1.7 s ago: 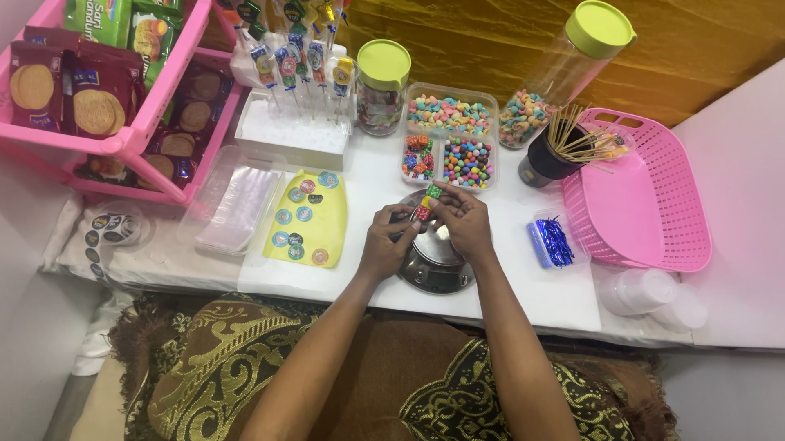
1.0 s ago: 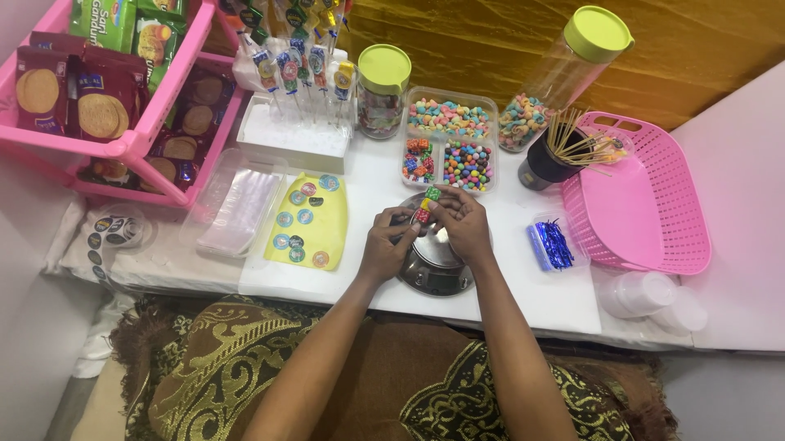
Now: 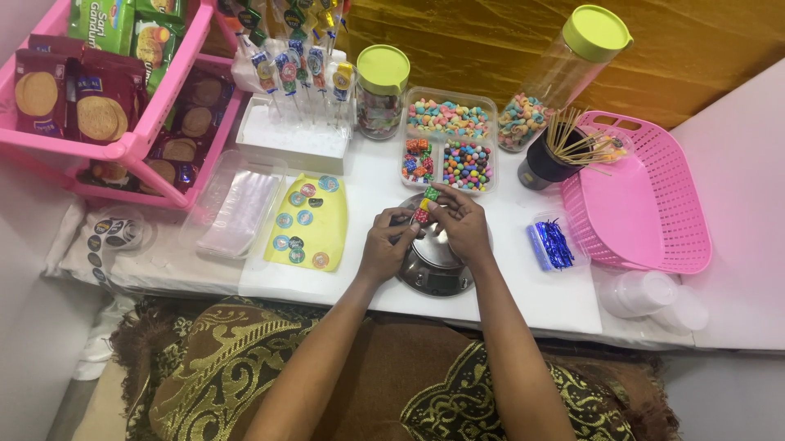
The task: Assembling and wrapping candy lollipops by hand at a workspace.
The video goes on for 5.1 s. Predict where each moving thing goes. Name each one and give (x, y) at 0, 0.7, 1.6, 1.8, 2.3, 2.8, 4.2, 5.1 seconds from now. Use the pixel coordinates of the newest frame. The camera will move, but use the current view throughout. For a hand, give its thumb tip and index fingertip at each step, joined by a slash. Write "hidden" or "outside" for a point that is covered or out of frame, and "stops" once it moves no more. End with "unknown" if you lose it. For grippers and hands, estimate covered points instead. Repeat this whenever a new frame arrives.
skewer with red, yellow and green candy cubes: (421, 217) (420, 219) (417, 221) (418, 220) (421, 219) (421, 219) (424, 217) (433, 232)

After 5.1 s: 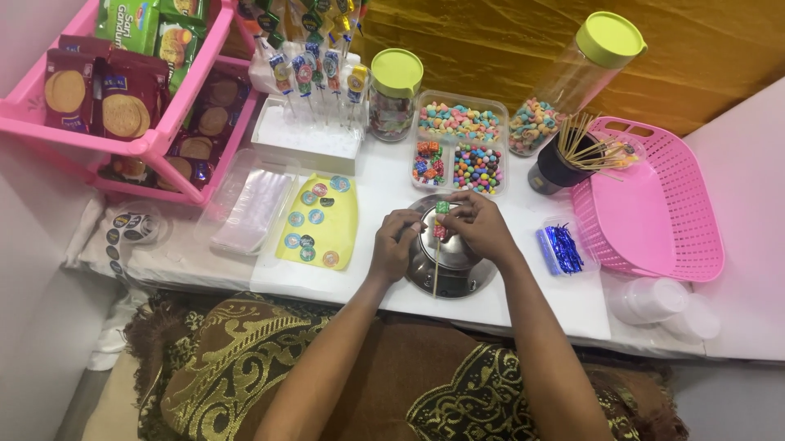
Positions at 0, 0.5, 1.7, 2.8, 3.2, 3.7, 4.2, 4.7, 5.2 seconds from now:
skewer with red, yellow and green candy cubes: (440, 233) (448, 246) (460, 230) (455, 218) (451, 226) (449, 228) (449, 219) (438, 226) (436, 228)
left hand: (416, 222)/(426, 227) (434, 240)/(434, 218) (436, 234)/(436, 220) (441, 239)/(435, 234) (449, 256)/(442, 225) (449, 253)/(447, 222) (441, 238)/(430, 220) (442, 237)/(432, 214) (438, 234)/(437, 220)
right hand: (440, 220)/(447, 199) (448, 230)/(445, 210) (458, 240)/(459, 225) (444, 248)/(463, 213) (446, 260)/(460, 210) (449, 262)/(456, 216) (445, 248)/(464, 221) (458, 241)/(460, 213) (449, 239)/(452, 226)

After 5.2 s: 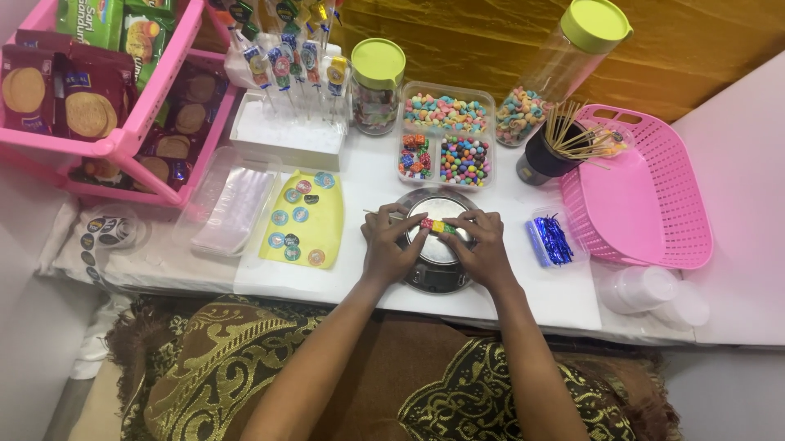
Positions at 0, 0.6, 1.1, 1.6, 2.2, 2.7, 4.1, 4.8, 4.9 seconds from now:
left hand: (429, 231)/(427, 216) (431, 232)/(428, 216) (432, 232)/(429, 217) (434, 233)/(429, 217) (434, 232)/(399, 187) (387, 214)/(370, 191) (396, 219)/(392, 210) (407, 225)/(405, 239) (405, 228)/(406, 244)
right hand: (440, 235)/(442, 222) (440, 233)/(444, 222) (438, 234)/(442, 224) (438, 236)/(443, 223) (463, 229)/(465, 223) (455, 242)/(462, 231) (461, 242)/(469, 226) stops

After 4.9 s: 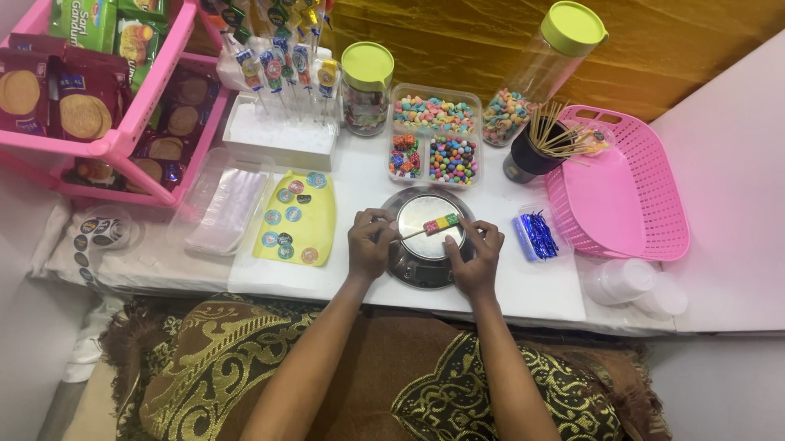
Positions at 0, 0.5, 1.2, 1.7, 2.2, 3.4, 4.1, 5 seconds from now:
left hand: (397, 224)/(398, 239) (398, 227)/(411, 251) (428, 244)/(422, 210) (433, 242)/(427, 208) (433, 241)/(426, 209) (428, 234)/(423, 204) (425, 234)/(424, 208) (431, 237)/(425, 213)
right hand: (446, 238)/(456, 217) (434, 244)/(459, 213) (430, 244)/(441, 207) (428, 246)/(435, 206) (428, 246)/(434, 208) (421, 237)/(435, 200) (394, 264)/(427, 207) (396, 257)/(428, 202)

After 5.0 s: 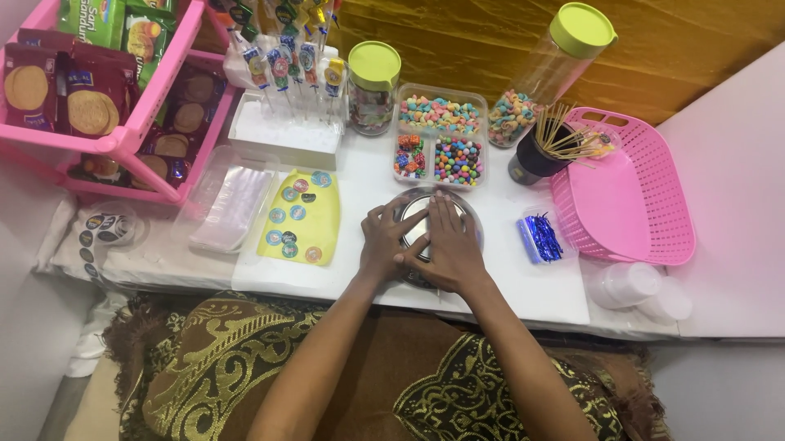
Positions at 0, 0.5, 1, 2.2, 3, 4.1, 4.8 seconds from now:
left hand: (435, 237)/(429, 213) (409, 225)/(424, 202) (410, 223)/(422, 199) (419, 229)/(411, 203) (417, 271)/(416, 197) (387, 221)/(393, 211) (261, 190)/(240, 181)
right hand: (399, 257)/(432, 202) (416, 234)/(438, 206) (443, 237)/(439, 223) (447, 253)/(466, 227) (448, 254)/(467, 222) (474, 235)/(498, 217) (474, 236)/(494, 219)

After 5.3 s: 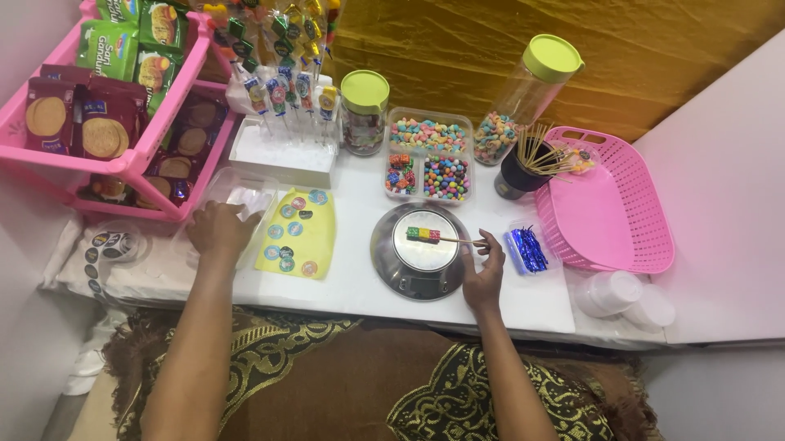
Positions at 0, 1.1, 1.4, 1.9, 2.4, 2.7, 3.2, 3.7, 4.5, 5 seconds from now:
small clear plastic bag: hidden (218, 180) (229, 178) (399, 214) (433, 245) (431, 244) (428, 228) (394, 216) (393, 213) (400, 206)
left hand: (256, 216)/(240, 212) (223, 186)/(194, 185) (235, 177)/(221, 180) (401, 224)/(397, 226) (421, 252)/(417, 241) (415, 255)/(415, 244) (428, 250)/(410, 189) (385, 196)/(399, 196) (394, 195)/(406, 186) (402, 196)/(409, 195)
right hand: (463, 249)/(479, 232) (463, 250)/(481, 235) (462, 251)/(482, 235) (471, 254)/(493, 238) (448, 246)/(449, 244) (444, 248)/(451, 244) (438, 242)/(453, 220) (415, 241)/(413, 240) (412, 245)/(417, 230) (413, 244)/(409, 219)

